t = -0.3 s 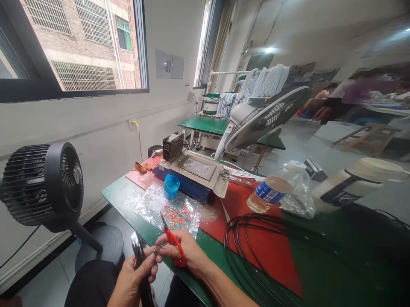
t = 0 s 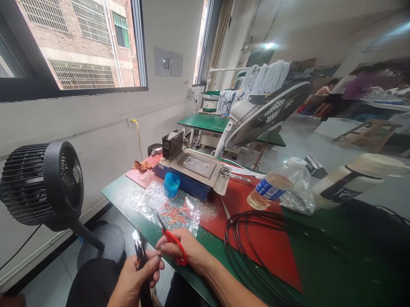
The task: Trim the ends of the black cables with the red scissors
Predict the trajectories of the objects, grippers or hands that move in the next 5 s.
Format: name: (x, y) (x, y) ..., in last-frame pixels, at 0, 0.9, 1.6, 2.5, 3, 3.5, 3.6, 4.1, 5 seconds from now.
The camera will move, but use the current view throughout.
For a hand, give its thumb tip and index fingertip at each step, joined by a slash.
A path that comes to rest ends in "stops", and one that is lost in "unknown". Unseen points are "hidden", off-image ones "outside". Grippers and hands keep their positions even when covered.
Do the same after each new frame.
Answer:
red scissors: (170, 238) (171, 239) (163, 251) (165, 250) (161, 252) (166, 249) (169, 245) (172, 238) (172, 245)
bundle of black cables: (142, 265) (136, 266) (129, 270) (125, 270) (127, 269) (128, 270) (129, 271) (142, 267) (140, 249)
left hand: (159, 255)/(162, 262) (153, 251)/(153, 245) (146, 252)/(145, 249) (142, 251)/(141, 249) (142, 251)/(141, 249) (143, 250)/(143, 249) (145, 250)/(145, 248) (159, 252)/(158, 252) (153, 227)/(153, 226)
right hand: (161, 247)/(157, 249) (160, 245)/(164, 241) (162, 251)/(166, 246) (167, 248)/(172, 254) (160, 253)/(164, 247) (164, 244)/(170, 254) (159, 248)/(163, 252) (161, 245)/(162, 250) (164, 249)/(182, 249)

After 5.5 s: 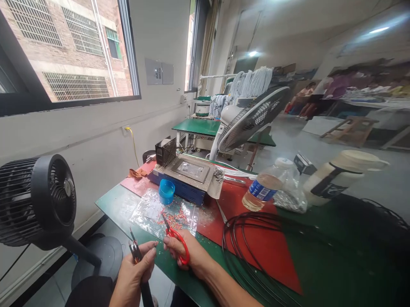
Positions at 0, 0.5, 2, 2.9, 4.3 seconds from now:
red scissors: (173, 235) (170, 245) (167, 250) (168, 250) (165, 253)
bundle of black cables: (139, 263) (144, 271) (142, 276) (142, 278) (141, 274)
left hand: (154, 247)/(155, 245) (157, 255)/(160, 256) (154, 257)/(158, 264) (157, 261)/(159, 265) (151, 256)/(152, 253)
right hand: (164, 236)/(165, 249) (160, 254)/(169, 261) (158, 252)/(165, 271) (158, 253)/(166, 270) (155, 264)/(163, 268)

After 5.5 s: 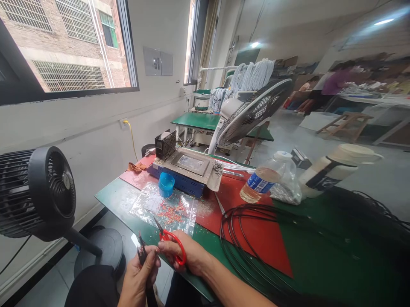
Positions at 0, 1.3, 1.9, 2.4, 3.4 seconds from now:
red scissors: (168, 238) (167, 239) (168, 237) (156, 266) (181, 183)
left hand: (154, 248)/(158, 252) (155, 250)/(156, 269) (153, 249)/(157, 258) (145, 248)/(146, 246) unknown
right hand: (159, 242)/(167, 254) (159, 247)/(170, 258) (159, 244)/(169, 255) (155, 262)/(154, 264) (174, 176)/(177, 180)

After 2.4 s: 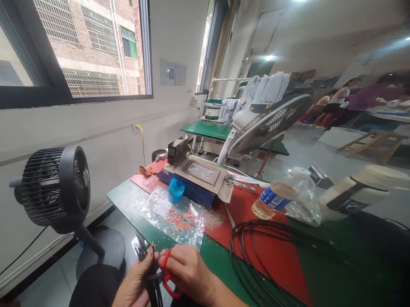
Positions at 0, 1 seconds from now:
red scissors: (165, 271) (192, 189)
right hand: (164, 267)/(163, 269) (186, 182)/(188, 187)

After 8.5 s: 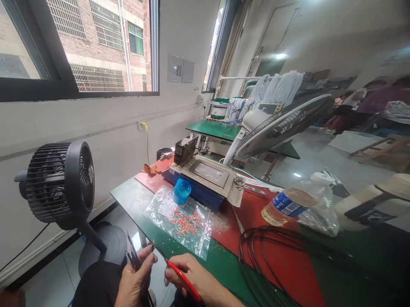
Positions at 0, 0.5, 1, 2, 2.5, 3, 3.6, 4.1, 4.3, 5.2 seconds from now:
red scissors: (178, 274) (176, 274) (181, 258) (375, 292) (245, 270) (186, 259) (195, 250) (194, 252) (194, 252) (188, 263)
bundle of black cables: (136, 266) (137, 268) (137, 270) (142, 286) (157, 300) (153, 298) (144, 270) (160, 277) (159, 276) hidden
single black cable: (168, 290) (181, 292) (194, 293) (265, 259) hidden hidden hidden hidden hidden hidden
left hand: (156, 251)/(153, 245) (153, 256)/(151, 249) (155, 256)/(154, 248) (150, 265)/(150, 248) (168, 283)/(172, 285) (167, 284)/(173, 287) (159, 252)/(158, 249) (177, 263)/(177, 269) (177, 262)/(177, 270) unknown
right hand: (164, 276)/(167, 286) (164, 275)/(166, 290) (172, 251)/(166, 269) (335, 256)/(330, 258) (224, 263)/(224, 267) (174, 268)/(173, 269) (182, 252)/(184, 259) (181, 258)/(179, 261) (181, 258)/(181, 261) (177, 264)/(198, 269)

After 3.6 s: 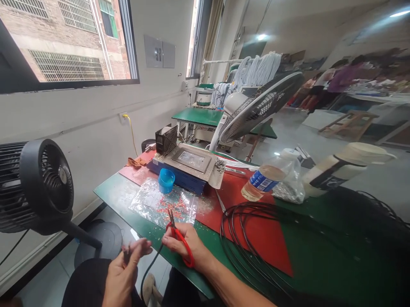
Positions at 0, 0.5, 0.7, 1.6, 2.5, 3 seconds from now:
red scissors: (177, 236) (174, 239) (174, 238) (170, 249) (175, 234) (176, 232)
bundle of black cables: (128, 263) (141, 267) (141, 266) hidden (147, 256) (148, 256)
left hand: (142, 244)/(143, 240) (158, 251)/(160, 257) (158, 250)/(159, 258) unknown
right hand: (163, 240)/(167, 246) (160, 246)/(160, 249) (161, 246)/(163, 249) (159, 252)/(180, 252) (164, 234)/(169, 247) (165, 231)/(170, 247)

